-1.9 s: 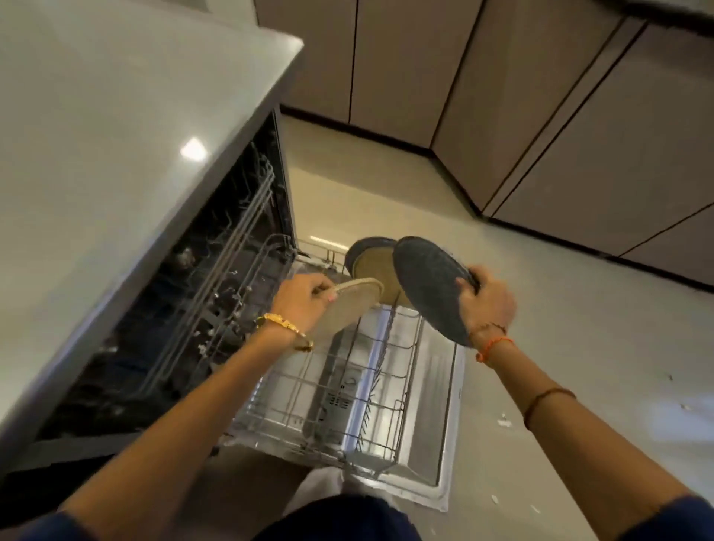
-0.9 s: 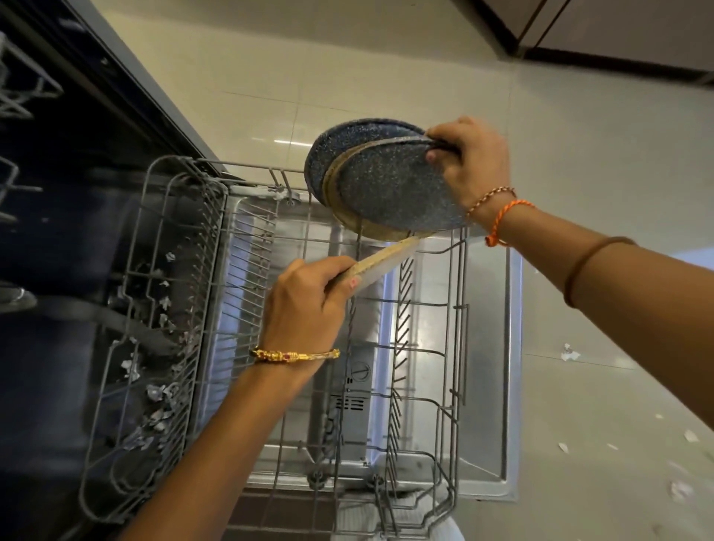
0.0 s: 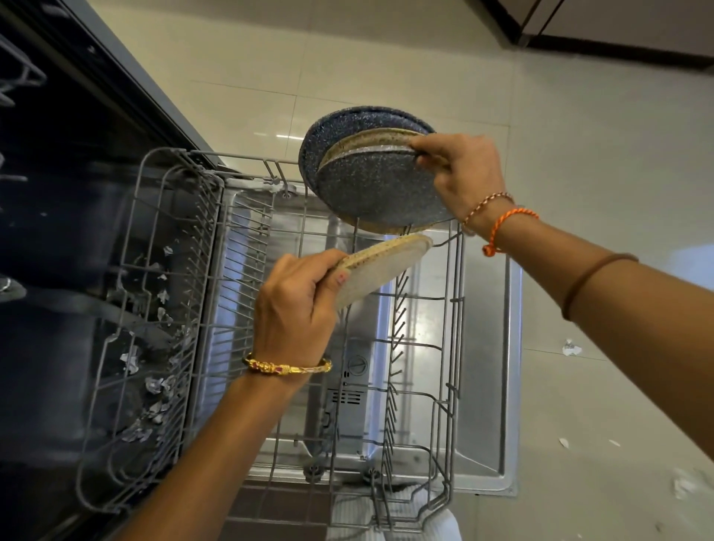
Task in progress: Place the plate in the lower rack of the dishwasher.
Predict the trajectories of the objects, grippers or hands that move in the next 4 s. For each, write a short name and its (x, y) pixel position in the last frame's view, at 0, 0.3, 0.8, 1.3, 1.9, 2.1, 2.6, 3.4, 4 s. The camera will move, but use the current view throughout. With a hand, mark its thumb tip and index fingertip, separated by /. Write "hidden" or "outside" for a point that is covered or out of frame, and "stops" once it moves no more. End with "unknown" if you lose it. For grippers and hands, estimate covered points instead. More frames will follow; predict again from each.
blue-gray speckled plate: (386, 187) (388, 186) (410, 148) stops
beige speckled plate: (370, 271) (378, 251) (397, 217) (406, 206) (403, 194) (411, 179) (398, 203) (428, 219) (428, 219)
left hand: (343, 264)/(343, 252) (344, 249)/(343, 238) (360, 190)/(363, 171) (358, 176)/(365, 166) (344, 162)/(352, 150) (350, 162)/(362, 130) (350, 202)/(363, 179) (352, 181)/(353, 177) unknown
right hand: (428, 147)/(409, 137) (418, 144)/(405, 122) (450, 170)/(424, 169) (462, 201)/(458, 186) (466, 179)/(458, 158) (488, 163)/(477, 138) (462, 187)/(450, 167) (497, 199)/(491, 161) unknown

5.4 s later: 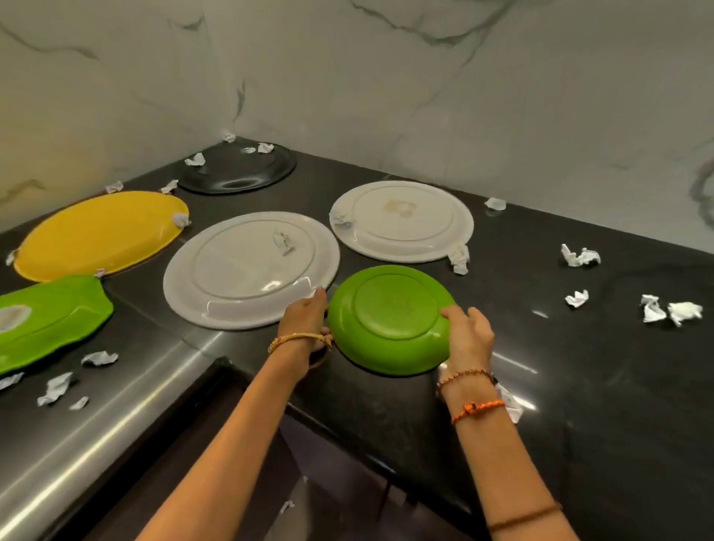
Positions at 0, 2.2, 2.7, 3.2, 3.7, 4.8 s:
round green plate: (392, 319) (319, 207) (215, 249) (113, 290) (253, 217) hidden
green leaf-shaped dish: (33, 321) (33, 321) outside outside (24, 210) hidden
left hand: (318, 285)/(332, 304) (172, 276)/(195, 270) unknown
right hand: (442, 310)/(464, 307) (344, 255)/(342, 244) unknown

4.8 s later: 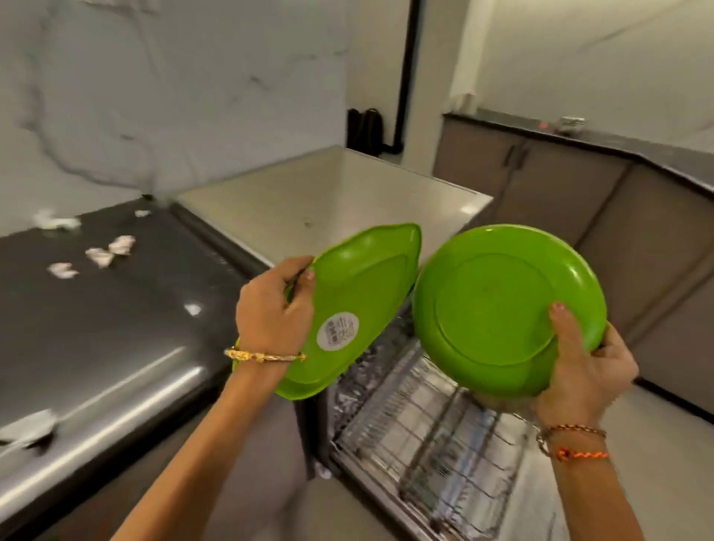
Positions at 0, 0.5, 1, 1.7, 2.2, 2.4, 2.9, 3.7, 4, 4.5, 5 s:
round green plate: (509, 310) (580, 363) (514, 380) (495, 390) (493, 395) (499, 391) stops
green leaf-shaped dish: (340, 312) (472, 334) (463, 358) (465, 387) (476, 390) (489, 386) (489, 406) (490, 397) (492, 399) (486, 406) (484, 411)
left hand: (308, 270)/(312, 255) (478, 307)/(481, 302) (458, 351)/(460, 352) (459, 383)/(467, 385) (470, 385)/(478, 386) (487, 380)/(489, 379) (478, 386)/(475, 386) (474, 381)/(483, 374) (473, 385)/(493, 371) (464, 392)/(483, 375) (471, 386)/(487, 381)
right hand: (559, 301)/(575, 304) (589, 331)/(596, 350) (519, 379)/(525, 379) (500, 383)/(505, 375) (512, 389)/(509, 390) (519, 386)/(512, 388) (515, 419)/(514, 423) (521, 409)/(523, 416) (526, 413)/(530, 423) (515, 426)/(526, 411) (520, 403)/(522, 390)

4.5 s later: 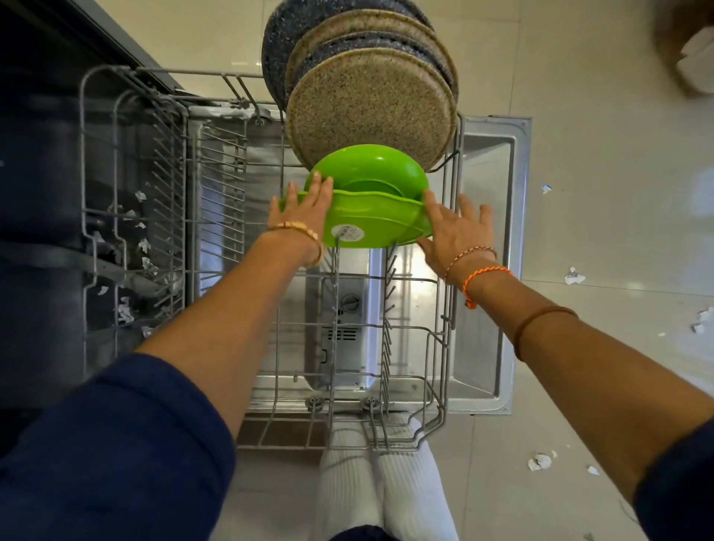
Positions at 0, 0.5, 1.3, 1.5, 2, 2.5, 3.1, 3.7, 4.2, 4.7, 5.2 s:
left hand: (305, 229)/(324, 158) (301, 242)/(327, 209) unknown
right hand: (420, 231)/(433, 181) (416, 231)/(412, 203) unknown

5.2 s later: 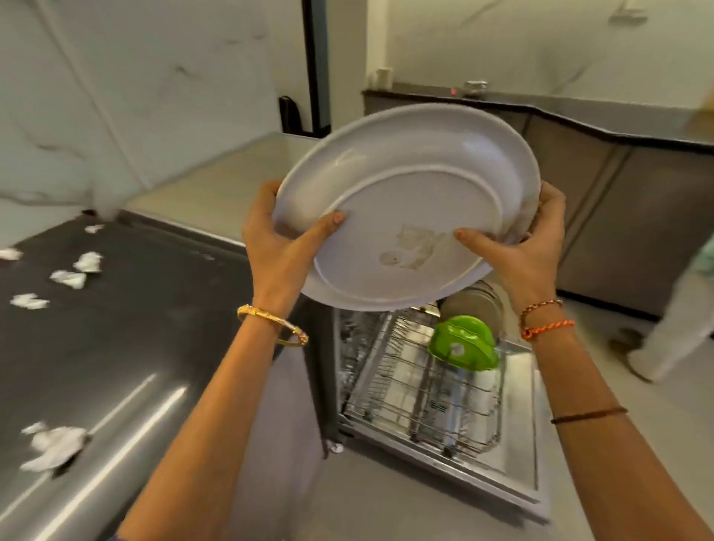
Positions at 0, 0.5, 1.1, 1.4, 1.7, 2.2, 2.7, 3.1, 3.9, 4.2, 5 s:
white plate with sticker residue: (406, 207) (495, 296) (469, 334) (467, 349) (461, 358) (459, 357) (456, 350) (450, 347) stops
left hand: (348, 208)/(308, 187) (496, 279)/(476, 258) (451, 307)/(455, 305) (450, 320)/(454, 322) (443, 329)/(449, 327) (446, 334)/(447, 314) (443, 338)/(449, 321) (452, 291)/(455, 288) (135, 334)/(97, 329) outside unknown
right hand: (463, 226)/(523, 182) (528, 285)/(544, 267) (505, 322)/(507, 325) (505, 344)/(498, 341) (498, 351)/(491, 348) (480, 353)/(491, 339) (477, 348)/(484, 326) (489, 296)/(491, 290) (224, 286)/(211, 268) outside outside

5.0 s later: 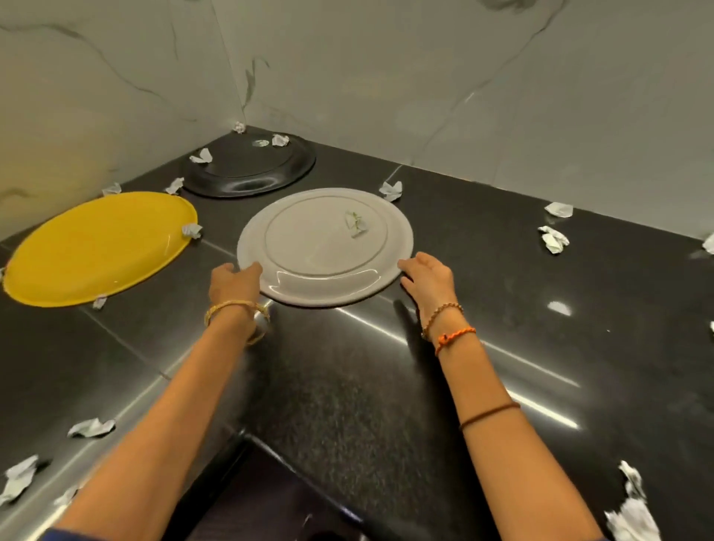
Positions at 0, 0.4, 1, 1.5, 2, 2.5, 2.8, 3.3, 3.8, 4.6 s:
large plain white plate: (326, 245) (388, 207) (398, 197) (399, 131) (423, 144) outside hidden hidden hidden outside
left hand: (258, 264)/(256, 267) (318, 212)/(325, 207) (343, 194)/(347, 194) (315, 153)/(324, 144) (326, 147)/(333, 146) (579, 214)/(579, 190) outside unknown
right hand: (399, 263)/(408, 269) (422, 249)/(420, 248) (416, 245)/(419, 235) (451, 222)/(452, 218) (495, 213)/(514, 213) outside unknown

